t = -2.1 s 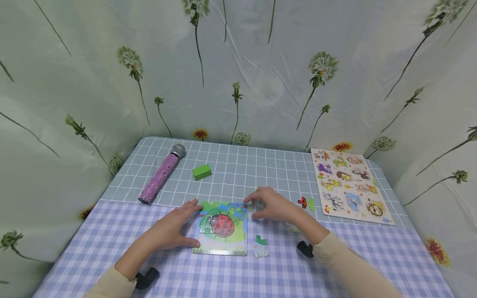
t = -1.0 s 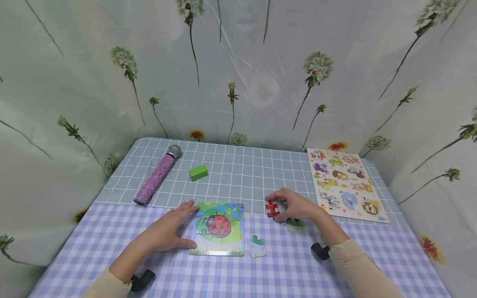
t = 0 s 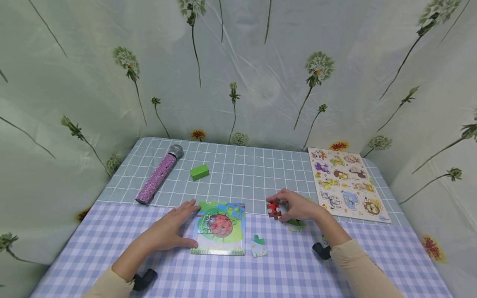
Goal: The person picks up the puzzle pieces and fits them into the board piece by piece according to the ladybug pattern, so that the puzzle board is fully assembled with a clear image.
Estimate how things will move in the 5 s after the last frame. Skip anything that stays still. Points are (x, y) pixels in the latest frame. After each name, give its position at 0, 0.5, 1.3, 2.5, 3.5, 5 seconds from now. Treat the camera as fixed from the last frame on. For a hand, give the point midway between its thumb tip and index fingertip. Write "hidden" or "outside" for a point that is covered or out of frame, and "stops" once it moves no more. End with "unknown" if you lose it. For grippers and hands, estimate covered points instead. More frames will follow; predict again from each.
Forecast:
red ladybug-body puzzle piece: (274, 210) (274, 211) (272, 209) (251, 214) (223, 223) (221, 223)
right hand: (270, 212) (270, 211) (272, 211) (251, 216) (223, 224) (217, 227)

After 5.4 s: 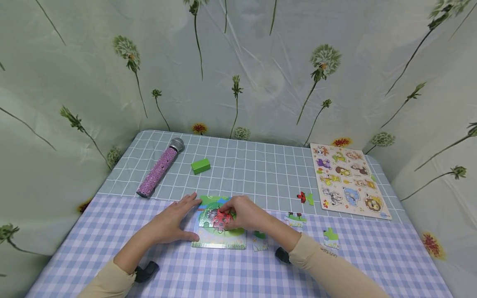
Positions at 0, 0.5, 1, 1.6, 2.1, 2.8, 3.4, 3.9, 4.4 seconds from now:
red and green puzzle piece: (306, 198) (306, 198) (306, 198) (306, 198) (307, 197) (306, 197) (307, 198) (306, 198) (295, 198)
right hand: (219, 222) (223, 218) (259, 199) (298, 194) (303, 197) (305, 199) (305, 200) (303, 201) (293, 202)

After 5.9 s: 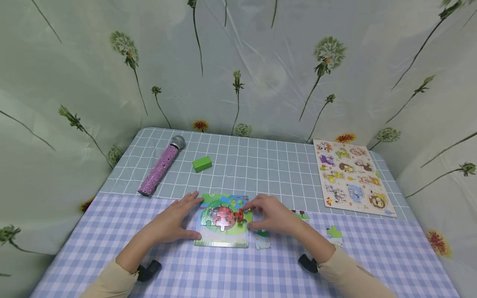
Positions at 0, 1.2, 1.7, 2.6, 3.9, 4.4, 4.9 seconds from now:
right hand: (243, 220) (235, 222) (235, 223) (234, 223) (257, 238) (259, 244) (259, 245)

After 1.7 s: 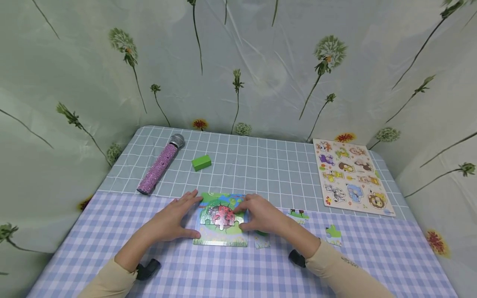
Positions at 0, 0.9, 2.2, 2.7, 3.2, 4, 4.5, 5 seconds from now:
white and dark green corner puzzle piece: (262, 239) (262, 239) (262, 239) (262, 239) (262, 239) (262, 237) (242, 234) (227, 233)
right hand: (235, 222) (233, 222) (256, 237) (258, 243) (258, 244) (260, 241) (240, 236) (222, 235)

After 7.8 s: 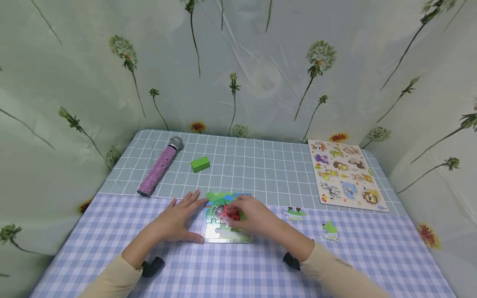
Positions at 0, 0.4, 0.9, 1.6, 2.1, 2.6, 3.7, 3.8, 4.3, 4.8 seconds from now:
green and white puzzle piece with black ladybug legs: (296, 214) (296, 214) (296, 214) (296, 214) (296, 214) (296, 214) (289, 218) (287, 218) (263, 225) (245, 229)
right hand: (226, 220) (256, 211) (280, 207) (293, 214) (293, 217) (293, 218) (286, 221) (283, 221) (260, 229) (243, 233)

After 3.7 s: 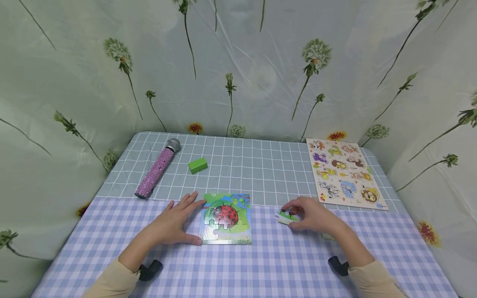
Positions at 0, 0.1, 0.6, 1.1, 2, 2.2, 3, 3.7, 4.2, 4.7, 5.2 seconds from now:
green and white puzzle piece with black ladybug legs: (287, 218) (285, 218) (260, 225) (243, 230) (231, 231) stops
right hand: (284, 221) (281, 221) (257, 229) (241, 234) (229, 235) (228, 235) (227, 235) (228, 234) (265, 221) (306, 223) (325, 233)

